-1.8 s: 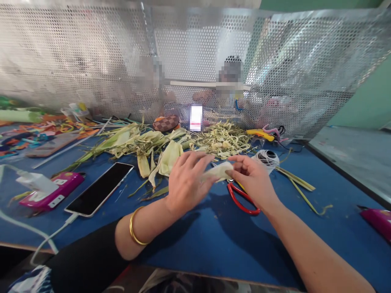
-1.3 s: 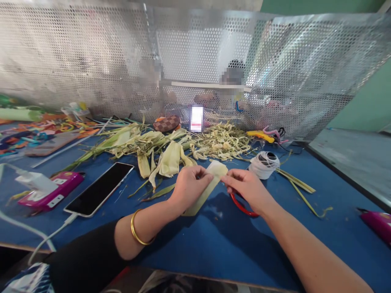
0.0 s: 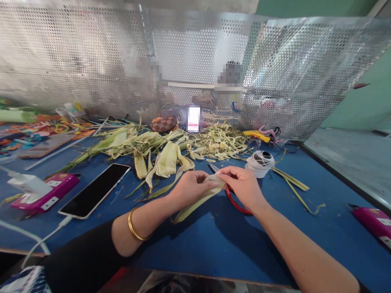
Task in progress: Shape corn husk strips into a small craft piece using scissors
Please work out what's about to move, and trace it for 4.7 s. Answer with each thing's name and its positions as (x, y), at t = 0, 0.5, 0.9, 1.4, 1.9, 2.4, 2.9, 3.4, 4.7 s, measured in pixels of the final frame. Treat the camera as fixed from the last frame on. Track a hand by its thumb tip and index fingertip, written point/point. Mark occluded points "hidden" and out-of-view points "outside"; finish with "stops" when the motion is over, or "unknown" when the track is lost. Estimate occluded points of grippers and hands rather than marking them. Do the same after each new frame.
scissors with red and yellow handles: (233, 199) (233, 199) (231, 183) (232, 177) (233, 181) (233, 184) (233, 183) (231, 182) (236, 187)
pale green corn husk: (202, 197) (198, 197) (195, 195) (192, 189) (188, 183) (188, 186) (188, 186) (187, 186) (210, 161)
left hand: (218, 183)/(212, 189) (214, 177)/(210, 185) (212, 177)/(210, 183) (206, 165)/(205, 175) (202, 162)/(201, 171) (206, 167)/(207, 175) (205, 166)/(207, 174) (205, 167)/(206, 174) (209, 145)/(208, 149)
right hand: (217, 175)/(215, 176) (214, 178)/(216, 182) (230, 183)/(228, 180) (231, 183)/(224, 171) (225, 195)/(221, 175) (224, 193)/(217, 178) (225, 194)/(216, 180) (223, 192)/(218, 180) (207, 162)/(209, 167)

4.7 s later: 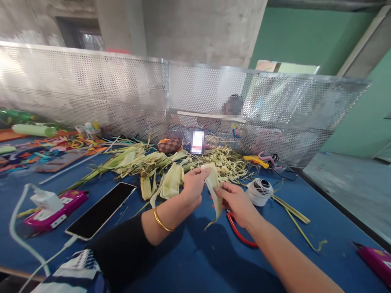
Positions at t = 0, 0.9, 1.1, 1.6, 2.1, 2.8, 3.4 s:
pale green corn husk: (213, 187) (201, 175) (202, 176) (224, 215) (218, 221) (218, 221) (213, 216)
left hand: (212, 172)/(211, 175) (198, 162)/(196, 166) (199, 163)/(197, 167) (232, 194)/(227, 199) (227, 185)/(224, 193) (225, 185)/(222, 194) (223, 183)/(221, 191)
right hand: (210, 188)/(212, 193) (210, 198)/(220, 204) (214, 207)/(226, 214) (228, 185)/(229, 186) (226, 188)/(227, 189) (227, 188)/(226, 191) (224, 188)/(224, 188)

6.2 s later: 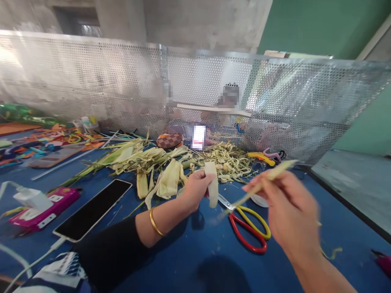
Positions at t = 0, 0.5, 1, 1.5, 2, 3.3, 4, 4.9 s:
pale green corn husk: (212, 184) (230, 207) (231, 211) (226, 213) (225, 212) (220, 201) (221, 197) (193, 161)
narrow yellow-green husk strip: hidden (255, 179) (250, 184) (250, 183) (249, 183) (243, 199) (246, 194) (250, 187)
left hand: (214, 175)/(213, 182) (236, 198)/(234, 202) (228, 185)/(230, 191) (228, 185)/(229, 192) (228, 185)/(229, 192) (225, 179)/(223, 190) (227, 180)/(225, 192) (198, 161)/(199, 163)

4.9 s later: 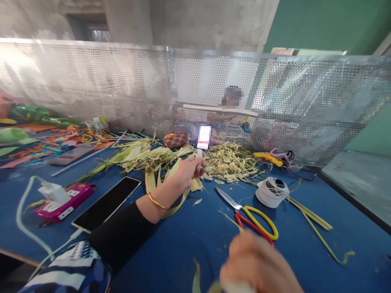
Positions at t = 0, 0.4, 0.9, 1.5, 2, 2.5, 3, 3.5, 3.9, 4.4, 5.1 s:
pale green corn husk: (199, 160) (229, 198) (231, 198) (245, 204) (243, 190) (237, 218) (230, 222) (227, 235) (222, 202) (208, 223) (218, 220)
narrow yellow-green husk strip: (257, 186) (259, 183) (263, 182) (264, 180) (266, 185) (247, 189) (238, 202) (231, 213) (213, 191) (181, 202) (196, 210)
left hand: (204, 160)/(205, 162) (232, 180)/(232, 186) (237, 195)/(234, 198) (231, 183)/(235, 187) (240, 196)/(239, 205) (229, 176)/(232, 173) (232, 195)/(227, 199) (233, 198)/(229, 210) (212, 180)/(214, 185) (185, 181)/(176, 182) (208, 180)/(202, 185)

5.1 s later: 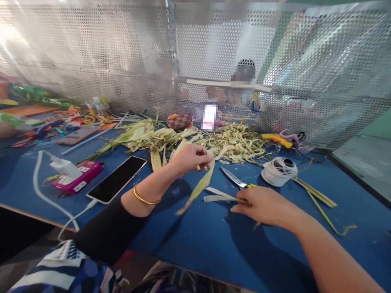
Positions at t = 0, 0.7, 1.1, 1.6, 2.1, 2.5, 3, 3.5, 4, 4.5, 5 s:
pale green corn husk: (221, 196) (226, 195) (226, 195) (226, 195) (226, 195) (226, 195) (226, 195) (226, 195) (231, 175) (221, 189) (225, 177)
narrow yellow-green husk strip: (200, 186) (231, 206) (244, 171) (310, 156) (284, 175) (253, 203) (209, 182) (188, 191) (196, 196) (205, 199) (201, 205)
left hand: (213, 158)/(207, 162) (235, 174)/(223, 179) (223, 169)/(214, 174) (196, 155)/(194, 159) (230, 129)/(228, 126) (245, 171)/(246, 174) (201, 160)/(203, 163) (193, 158)/(194, 160) (203, 164)/(208, 167) (217, 171)/(223, 172) (219, 171)/(217, 177)
right hand: (233, 202)/(244, 209) (229, 176)/(231, 182) (263, 159)/(262, 164) (328, 145)/(322, 150) (280, 150)/(280, 155) (235, 169)/(236, 184) (215, 191)/(217, 209) (234, 183)/(232, 184) (229, 180)/(233, 187) (215, 189)/(219, 196) (224, 179)/(226, 189)

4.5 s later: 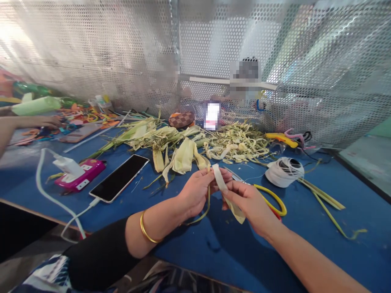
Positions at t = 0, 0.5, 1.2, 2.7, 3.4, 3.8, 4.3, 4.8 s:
pale green corn husk: (225, 189) (228, 177) (217, 188) (221, 193) (237, 185) (274, 158) (219, 179) (198, 188)
narrow yellow-green husk strip: (208, 199) (204, 205) (212, 204) (205, 221) (234, 187) (271, 159) (195, 215) (196, 193)
left hand: (220, 171)/(227, 172) (223, 170)/(221, 177) (218, 166)/(220, 176) (239, 191)/(234, 204) (240, 186)/(234, 203) (219, 169)/(219, 175) (235, 172)/(230, 187) (201, 158)/(199, 164)
right hand: (219, 189)/(222, 196) (228, 179)/(229, 189) (215, 197)/(217, 208) (231, 183)/(229, 181) (246, 172)/(250, 181) (304, 151)/(307, 158) (224, 163)/(227, 174) (208, 135)/(213, 136)

